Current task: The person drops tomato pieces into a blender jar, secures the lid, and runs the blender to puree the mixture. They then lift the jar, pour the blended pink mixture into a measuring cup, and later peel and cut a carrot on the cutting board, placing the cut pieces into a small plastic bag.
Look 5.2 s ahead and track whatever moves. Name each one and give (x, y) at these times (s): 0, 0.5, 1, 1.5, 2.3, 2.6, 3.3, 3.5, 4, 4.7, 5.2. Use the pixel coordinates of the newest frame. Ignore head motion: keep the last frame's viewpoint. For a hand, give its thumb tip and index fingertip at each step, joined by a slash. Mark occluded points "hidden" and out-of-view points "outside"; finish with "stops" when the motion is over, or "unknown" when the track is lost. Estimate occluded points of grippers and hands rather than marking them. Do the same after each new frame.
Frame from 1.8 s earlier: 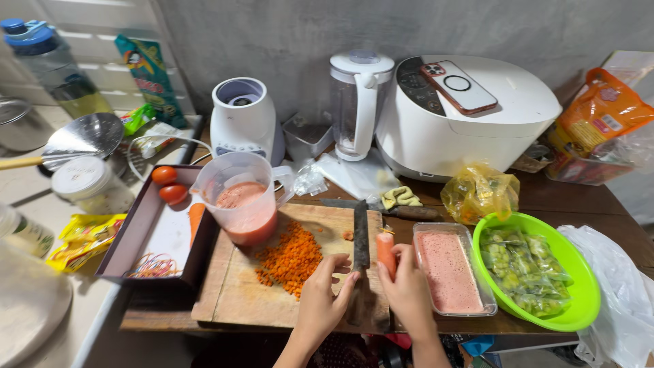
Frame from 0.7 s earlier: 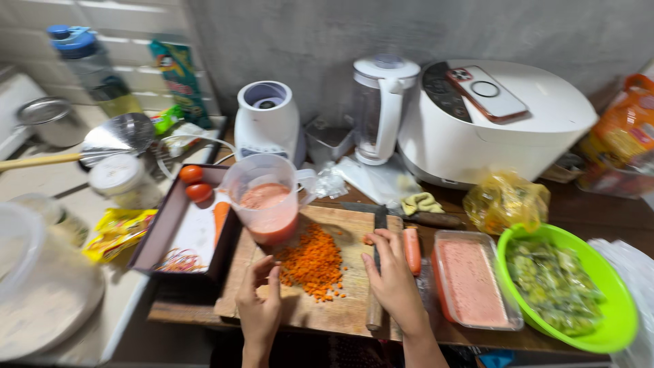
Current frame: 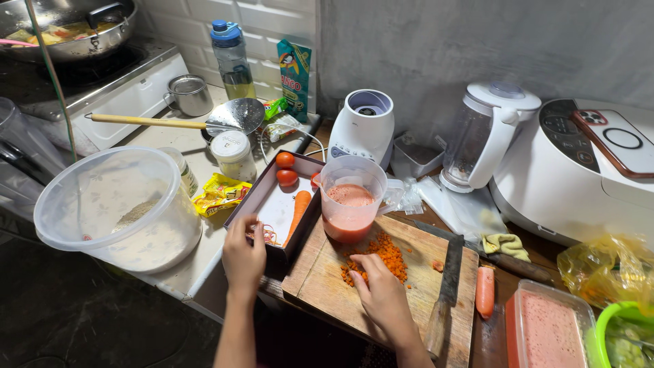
small clear plastic bag: (403, 196) (403, 196) (401, 195) (400, 194) (426, 172) (444, 159) (428, 269) (415, 273) (396, 296) (355, 309) (352, 321)
left hand: (259, 225)/(255, 221) (321, 224)/(317, 214) (320, 233)/(314, 220) (318, 235)/(312, 222) (317, 234)/(311, 222) (324, 245)/(313, 230) (400, 276)/(398, 277) (384, 283)/(384, 287) (357, 300)/(363, 302) (323, 309)/(335, 316) (356, 335)/(347, 301)
right hand: (352, 273)/(353, 259) (435, 235)/(435, 228) (389, 193)/(394, 188) (408, 189)/(408, 187) (447, 172)/(447, 170) (465, 166)/(465, 166) (464, 254)/(458, 252) (463, 272)/(451, 260) (435, 281)/(434, 289) (387, 295)/(388, 303) (357, 308)/(366, 311)

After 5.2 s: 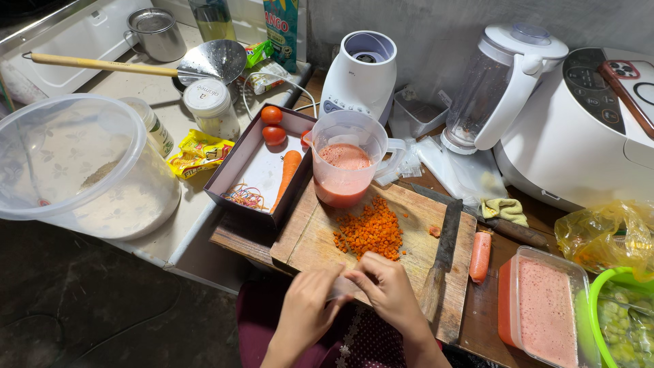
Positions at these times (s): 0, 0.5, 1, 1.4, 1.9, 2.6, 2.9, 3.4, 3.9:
small clear plastic bag: (342, 286) (344, 287) (329, 271) (335, 250) (358, 223) (371, 218) (370, 217) stops
pinch of diced carrot: (371, 231) (371, 231) (371, 231) (381, 223) (392, 213) (398, 206) (399, 196) stops
left hand: (346, 301)/(338, 266) (345, 295)/(346, 278) (336, 278)/(346, 262) (322, 252)/(345, 245) (356, 238)/(354, 214) (368, 233)/(368, 208) stops
right hand: (348, 273)/(357, 277) (360, 289)/(356, 281) (383, 249)/(377, 235) (391, 233)/(386, 223) (394, 222)/(390, 215) (393, 213)/(390, 204) (387, 208)/(386, 197) (385, 209)/(378, 198) (380, 204)/(379, 197)

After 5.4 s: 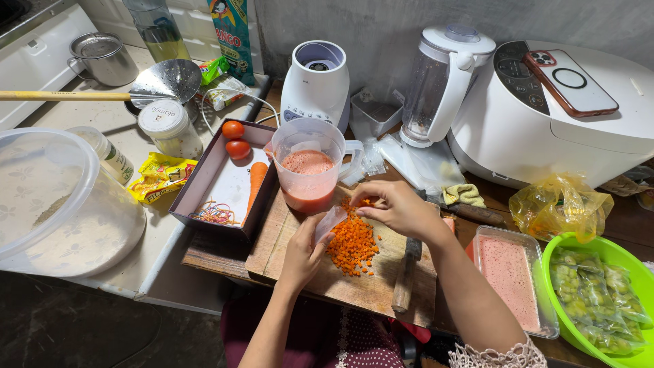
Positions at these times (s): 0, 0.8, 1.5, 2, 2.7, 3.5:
small clear plastic bag: (329, 224) (328, 224) (311, 222) (317, 228) (327, 228) (325, 227)
pinch of diced carrot: (361, 203) (342, 205) (357, 208) (347, 225) (345, 206) (342, 201)
left hand: (333, 233)/(326, 215) (334, 234)/(328, 214) (317, 229)/(318, 215) (326, 234)/(321, 217) (328, 237)/(326, 217) (332, 233)/(327, 217)
right hand: (358, 214)/(355, 204) (342, 211)/(338, 201) (360, 204)/(351, 197) (352, 235)/(344, 224) (345, 219)/(336, 207) (335, 213)/(336, 200)

